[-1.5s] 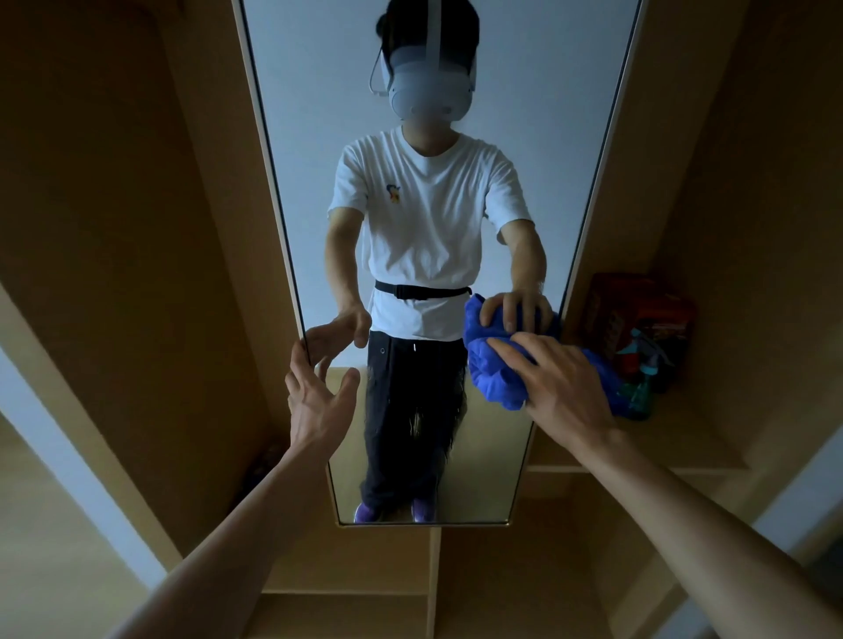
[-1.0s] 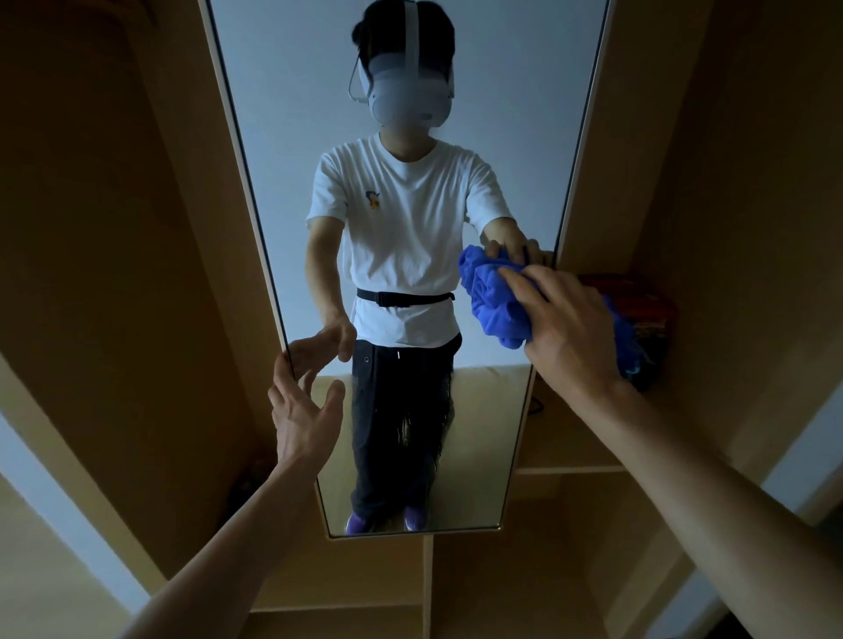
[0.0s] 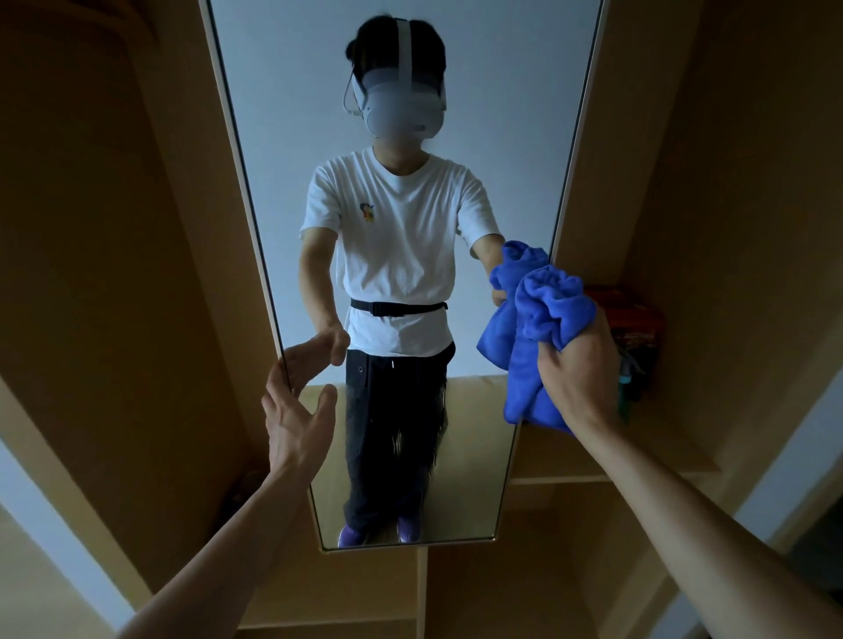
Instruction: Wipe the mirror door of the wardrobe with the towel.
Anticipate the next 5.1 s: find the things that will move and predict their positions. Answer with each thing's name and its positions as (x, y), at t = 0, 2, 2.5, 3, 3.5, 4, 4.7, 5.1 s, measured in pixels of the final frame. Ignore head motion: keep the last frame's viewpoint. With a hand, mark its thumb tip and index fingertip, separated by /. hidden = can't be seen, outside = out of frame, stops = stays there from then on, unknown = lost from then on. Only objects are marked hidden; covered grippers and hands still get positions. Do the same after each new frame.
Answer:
blue towel: (551, 336) (352, 383) (359, 433) (365, 422) (379, 426) (400, 440) (438, 427) (449, 445)
left hand: (329, 386)/(280, 360) (258, 379)/(292, 370) (276, 396)/(299, 398) (276, 414)/(298, 412) (300, 420)/(298, 417) (324, 442)/(302, 423) (334, 423)/(291, 395) (339, 434)/(288, 404)
right hand: (544, 331)/(556, 303) (321, 397)/(300, 352) (327, 451)/(313, 408) (337, 428)/(317, 388) (357, 434)/(334, 398) (369, 453)/(350, 419) (409, 438)/(388, 403) (421, 452)/(399, 422)

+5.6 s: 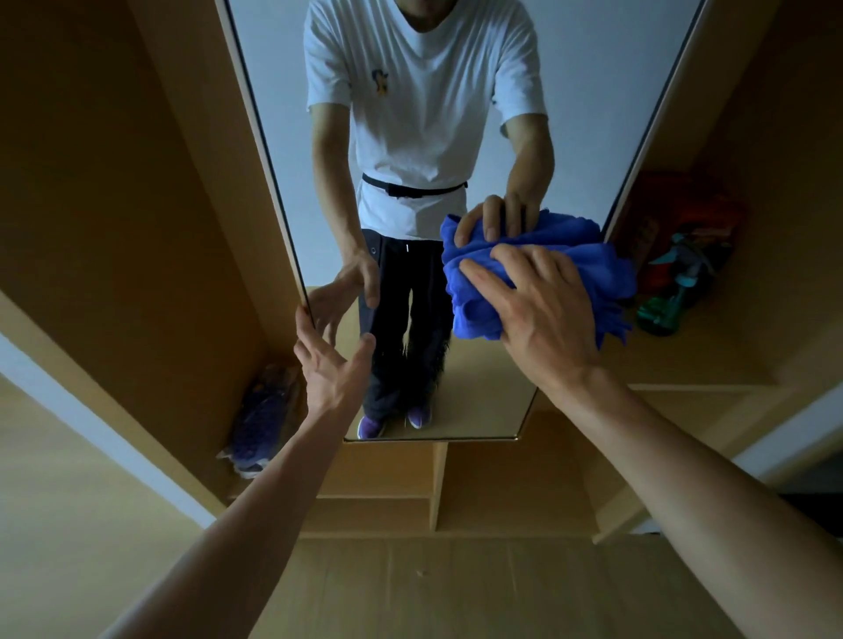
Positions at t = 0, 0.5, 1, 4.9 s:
blue towel: (540, 290) (541, 342) (591, 289) (399, 410)
left hand: (366, 334)/(300, 304) (371, 343)/(303, 308) (367, 341)/(301, 309) (315, 375)/(328, 367)
right hand: (499, 306)/(478, 263) (513, 351)/(485, 324) (556, 294)/(539, 257) (371, 422)/(358, 391)

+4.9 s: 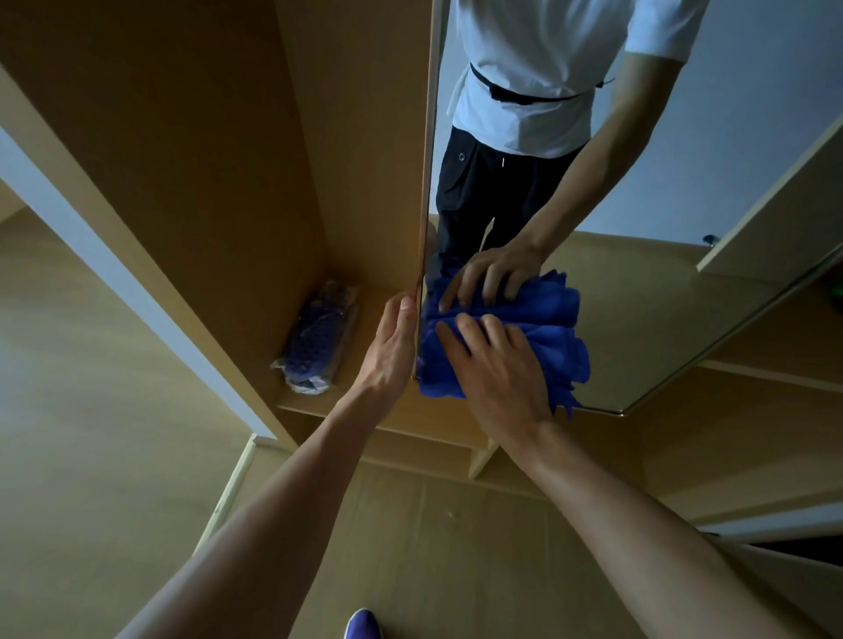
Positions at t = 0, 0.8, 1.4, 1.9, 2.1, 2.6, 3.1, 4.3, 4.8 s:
blue towel: (504, 358) (568, 337) (601, 335) (621, 346) (616, 367) (687, 332) (663, 378) (684, 357) (731, 336)
left hand: (408, 297)/(420, 289) (450, 317)/(420, 286) (472, 337)/(418, 286) (471, 340)/(415, 289) (471, 342)/(415, 289) (476, 339)/(411, 290) (478, 342)/(410, 291) (481, 346)/(418, 290) (480, 329)/(420, 279)
right hand: (466, 367)/(455, 326) (519, 344)/(511, 293) (561, 350)/(541, 290) (577, 354)/(557, 309) (577, 373)/(551, 336) (630, 332)/(617, 285) (622, 382)/(598, 344) (685, 375)/(706, 322) (712, 362)/(763, 313)

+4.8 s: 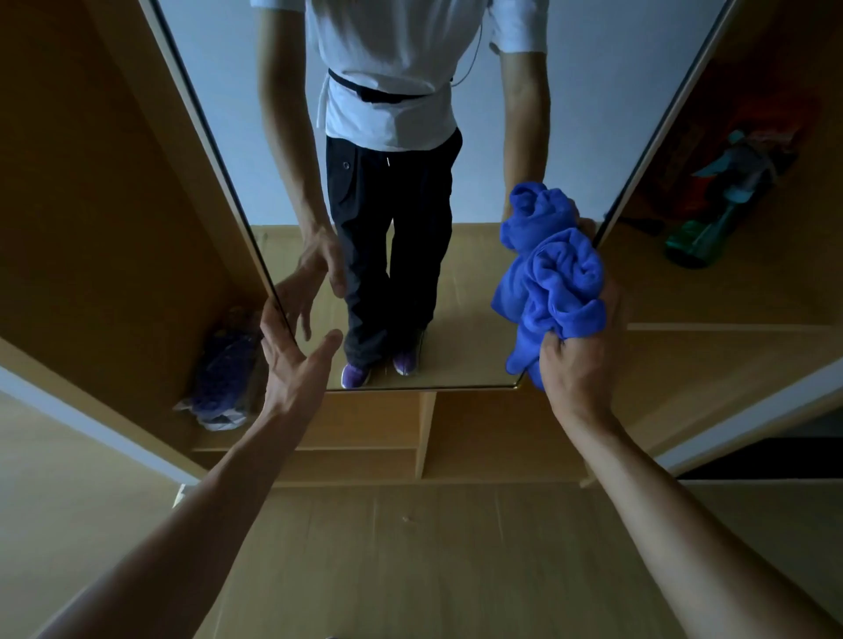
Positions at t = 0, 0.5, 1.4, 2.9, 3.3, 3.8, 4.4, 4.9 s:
blue towel: (558, 296) (474, 306) (295, 323) (355, 375) (359, 357) (389, 354) (421, 368) (445, 371)
left hand: (339, 331)/(277, 291) (305, 353)/(290, 291) (243, 329)/(283, 319) (263, 335)/(308, 331) (259, 375)/(309, 334) (292, 362)/(313, 346) (326, 375)/(303, 342) (344, 367)/(278, 326)
right hand: (547, 323)/(580, 272) (469, 336)/(491, 296) (297, 341)/(284, 282) (332, 382)/(302, 358) (341, 357)/(308, 333) (369, 355)/(337, 336) (403, 368)/(371, 344) (428, 373)/(401, 353)

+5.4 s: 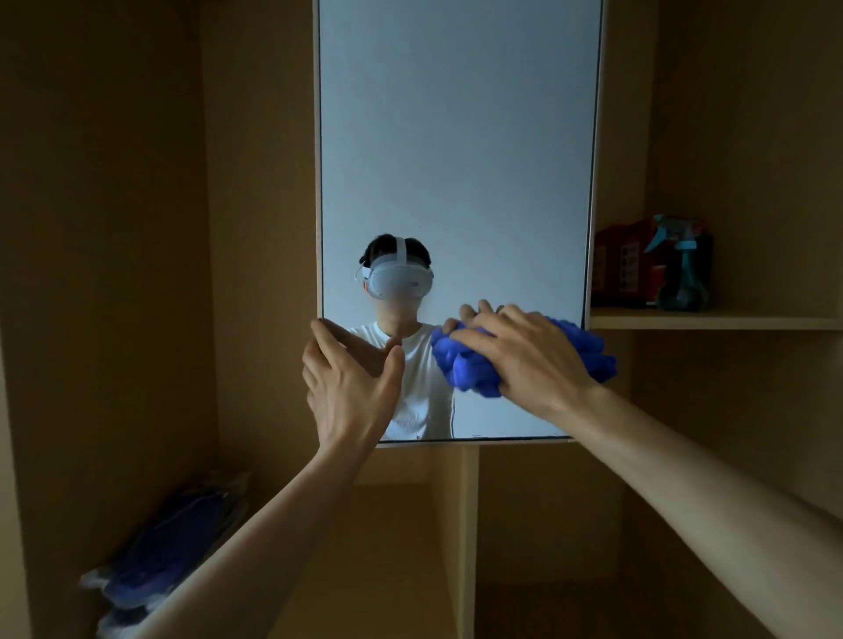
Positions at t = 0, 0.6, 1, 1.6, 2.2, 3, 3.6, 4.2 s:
blue towel: (514, 356) (544, 361) (560, 372) (572, 388) (578, 331) (429, 343) (351, 364) (387, 433)
left hand: (402, 342)/(314, 315) (405, 343)/(311, 312) (402, 352)/(310, 323) (398, 348)/(316, 312) (336, 348)/(315, 319) (313, 369)/(314, 331) (295, 375)/(328, 367) (279, 374)/(323, 375)
right hand: (488, 367)/(459, 339) (526, 376)/(496, 344) (544, 380)/(506, 351) (570, 391)/(545, 359) (586, 324)/(575, 306) (438, 348)/(439, 313) (363, 368)/(347, 332) (356, 460)/(337, 416)

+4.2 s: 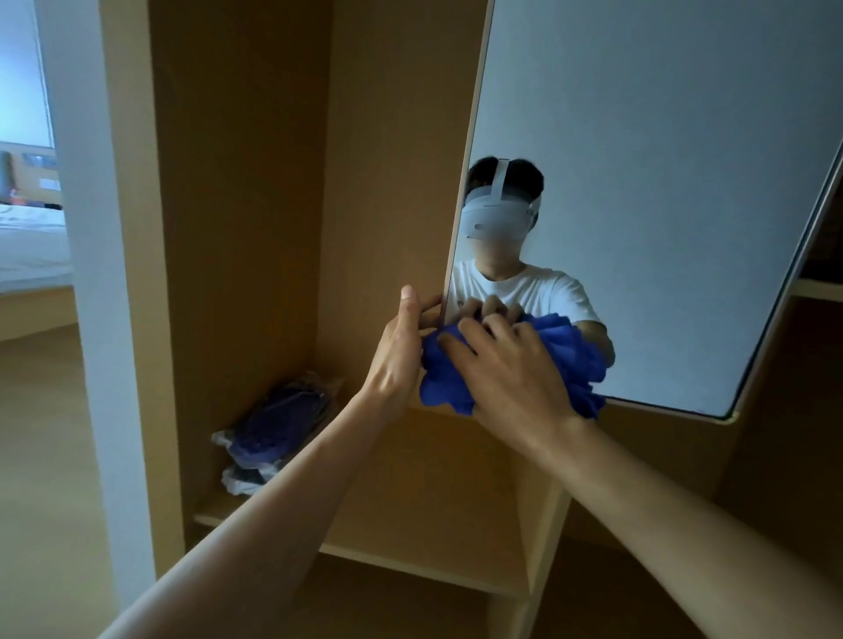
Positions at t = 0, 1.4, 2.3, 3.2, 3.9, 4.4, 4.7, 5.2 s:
blue towel: (507, 369) (582, 370) (628, 383) (668, 368) (671, 406) (572, 379) (455, 345) (454, 334)
left hand: (407, 286)/(446, 296) (479, 352)/(439, 314) (507, 368)/(445, 314) (506, 369)/(444, 309) (490, 369)/(440, 316) (448, 343)/(440, 316) (427, 320)/(460, 328) (416, 306)/(454, 313)
right hand: (469, 389)/(457, 341) (569, 381)/(539, 324) (617, 401)/(596, 340) (673, 378)/(664, 328) (673, 424)/(667, 367) (581, 403)/(591, 341) (467, 386)/(485, 315) (455, 354)/(483, 303)

